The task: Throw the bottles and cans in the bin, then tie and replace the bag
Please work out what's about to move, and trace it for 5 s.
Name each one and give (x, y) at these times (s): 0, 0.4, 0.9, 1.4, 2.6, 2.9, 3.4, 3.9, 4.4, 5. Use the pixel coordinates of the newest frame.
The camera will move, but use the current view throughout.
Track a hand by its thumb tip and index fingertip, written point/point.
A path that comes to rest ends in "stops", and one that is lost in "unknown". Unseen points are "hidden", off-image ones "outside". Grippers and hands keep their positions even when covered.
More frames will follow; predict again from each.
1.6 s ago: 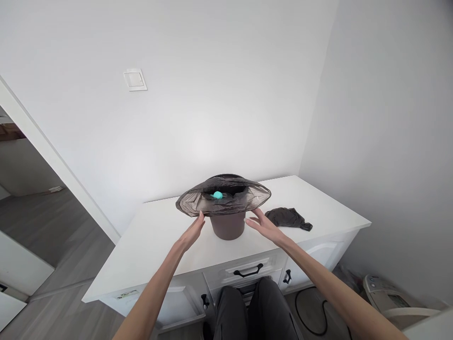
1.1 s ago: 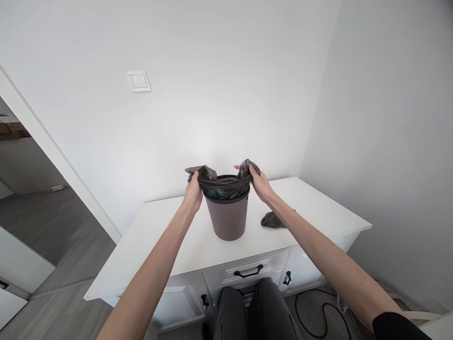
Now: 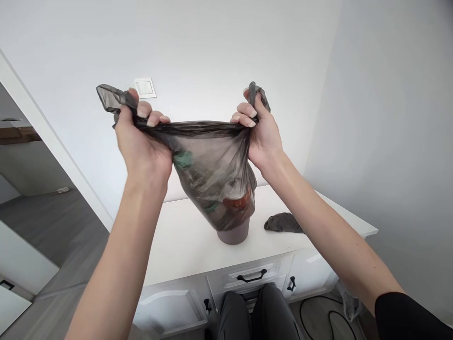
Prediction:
filled translucent black trash bag: (216, 175) (205, 256) (202, 257) (208, 259) (209, 282) (210, 281) (221, 269) (227, 266) (238, 274) (234, 274)
left hand: (130, 103)/(132, 92) (156, 172)/(158, 173) (197, 208)/(196, 202) (207, 215)/(203, 216) (206, 240)/(203, 216) (205, 252)/(186, 221) (214, 246)/(218, 257) (215, 238)/(215, 248) (230, 225)/(238, 220) (221, 219)/(228, 217)
right hand: (256, 85)/(241, 94) (219, 159)/(214, 166) (189, 206)/(195, 214) (198, 205)/(206, 215) (194, 236)/(188, 245) (197, 218)/(188, 241) (211, 229)/(224, 247) (240, 233)/(231, 231) (242, 229)/(234, 235) (243, 231)/(229, 230)

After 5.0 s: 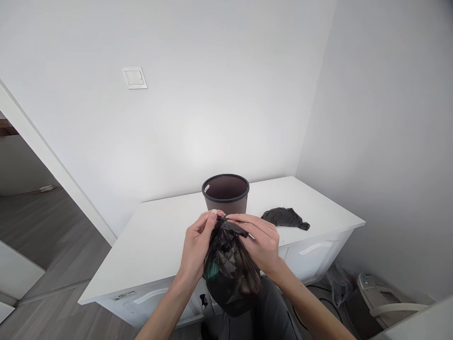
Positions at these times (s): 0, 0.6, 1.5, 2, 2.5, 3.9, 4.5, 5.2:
filled translucent black trash bag: (231, 270) (231, 266) (224, 247) (223, 297) (284, 253) (272, 197) (277, 198) (277, 198)
left hand: (217, 214)/(225, 212) (212, 214)/(222, 216) (181, 216)/(186, 221) (225, 242)/(234, 252) (182, 238)/(192, 245) (184, 244)/(187, 253) stops
right hand: (240, 226)/(227, 225) (239, 227)/(229, 228) (252, 239)/(248, 240) (224, 270)/(214, 262) (287, 221)/(292, 226) (282, 194)/(286, 194) (267, 227)/(267, 225) (257, 235)/(254, 234)

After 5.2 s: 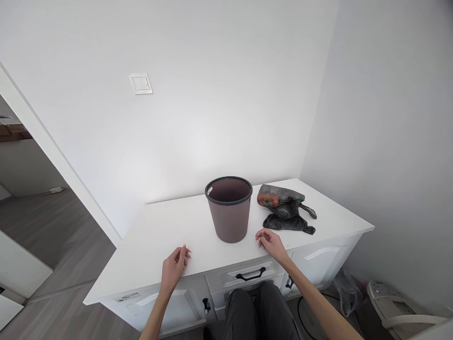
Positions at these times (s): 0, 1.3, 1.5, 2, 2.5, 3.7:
empty black bin liner: (287, 223) (288, 225) (286, 232) (254, 261) stops
left hand: (186, 247)/(189, 255) (186, 247)/(189, 255) (187, 247)/(189, 255) (212, 253)/(214, 253) (232, 259)/(231, 257) (226, 274)/(235, 262)
right hand: (261, 238)/(257, 237) (281, 233)/(280, 227) (277, 239)/(276, 237) (265, 260)/(262, 264) (272, 249)/(268, 244) (277, 248)/(274, 262)

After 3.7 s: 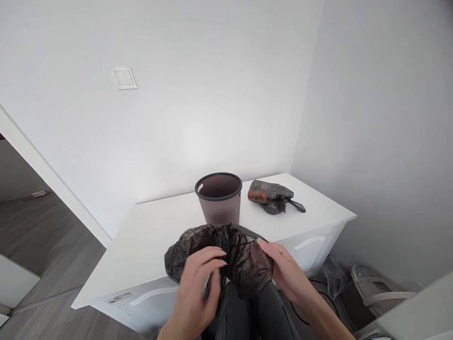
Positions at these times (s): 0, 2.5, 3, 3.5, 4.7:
empty black bin liner: (221, 255) (208, 179) (221, 180) (221, 179) (220, 193)
left hand: (212, 270)/(220, 257) (198, 170)/(196, 164) (199, 178)/(196, 157) (211, 191)/(216, 183) (190, 193)/(194, 203)
right hand: (262, 241)/(259, 255) (204, 192)/(202, 190) (212, 188)/(209, 184) unknown

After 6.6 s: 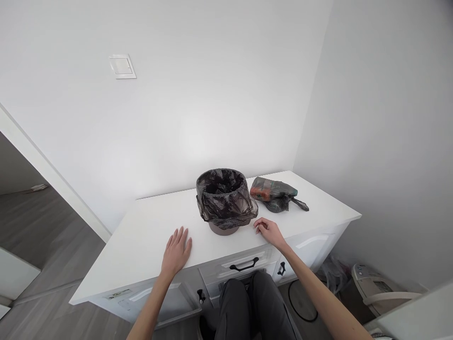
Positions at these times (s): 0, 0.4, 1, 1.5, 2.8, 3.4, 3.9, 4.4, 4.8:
right hand: (260, 227)/(255, 228) (260, 227)/(255, 228) (261, 227)/(255, 227) (261, 227)/(255, 227) (262, 223)/(257, 221) (268, 193)/(270, 185) (288, 201)/(291, 190) (289, 201)/(293, 189) (289, 200)/(292, 197)

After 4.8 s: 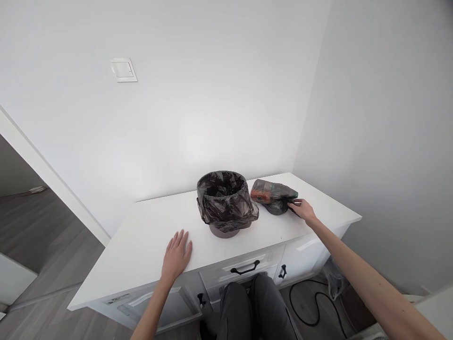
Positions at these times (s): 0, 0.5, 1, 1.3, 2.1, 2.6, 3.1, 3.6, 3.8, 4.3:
filled translucent black trash bag: (274, 195) (274, 196) (276, 198) (276, 198) (276, 198) (284, 203) (262, 220) (241, 219) (242, 221) (242, 229)
empty black bin liner: (225, 198) (225, 198) (218, 192) (223, 176) (254, 171) stops
small mauve waste bin: (224, 216) (224, 216) (219, 208) (225, 189) (253, 183) stops
left hand: (191, 244)/(188, 233) (201, 245)/(200, 235) (201, 246)/(202, 235) (199, 246)/(201, 236) (200, 247)/(202, 236) (201, 246)/(203, 236) (201, 246)/(203, 237) (215, 247)/(219, 243) (227, 249)/(232, 244) (230, 245)/(229, 229)
right hand: (289, 202)/(293, 199) (281, 199)/(285, 188) (225, 199)/(224, 189) (224, 180)/(226, 173) (252, 167)/(254, 164) (298, 211)/(302, 208) (277, 230)/(278, 229) (243, 243)/(241, 236) (240, 244)/(242, 243) (260, 273)/(260, 271)

